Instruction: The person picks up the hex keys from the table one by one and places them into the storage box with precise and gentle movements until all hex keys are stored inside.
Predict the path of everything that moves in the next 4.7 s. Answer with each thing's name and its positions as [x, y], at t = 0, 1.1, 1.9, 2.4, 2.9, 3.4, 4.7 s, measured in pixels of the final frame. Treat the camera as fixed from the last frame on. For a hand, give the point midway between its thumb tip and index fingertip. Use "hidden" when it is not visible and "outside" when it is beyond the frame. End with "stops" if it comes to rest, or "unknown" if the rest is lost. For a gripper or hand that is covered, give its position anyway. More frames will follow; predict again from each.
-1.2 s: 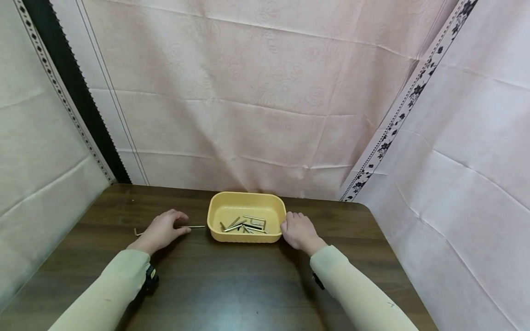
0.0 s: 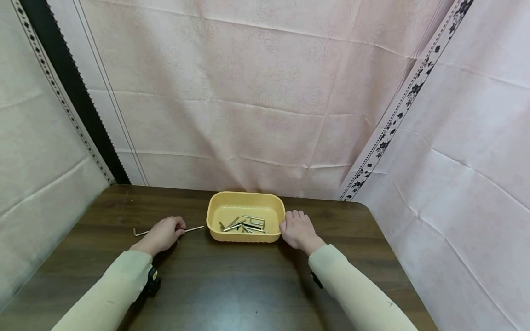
L-shaped metal hex key: [190, 230] [186, 222] [206, 202] [226, 203] [232, 211] [233, 218] [228, 219]
left hand: [182, 232] [178, 225] [198, 206] [218, 205] [226, 211] [227, 215] [173, 220]

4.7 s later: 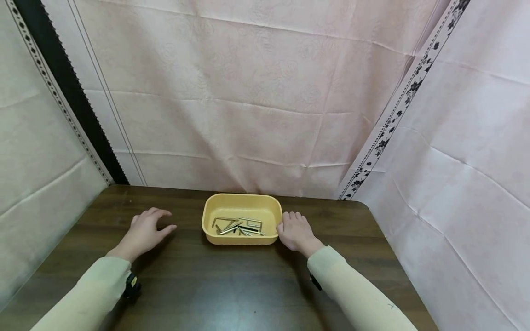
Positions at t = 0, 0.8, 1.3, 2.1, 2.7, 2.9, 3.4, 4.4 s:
L-shaped metal hex key: hidden [151, 230] [147, 233] [167, 219] [196, 209] [208, 208] [229, 215] [231, 217]
left hand: [171, 221] [151, 233] [140, 235] [163, 221] [195, 210] [206, 210] [226, 216] [228, 218]

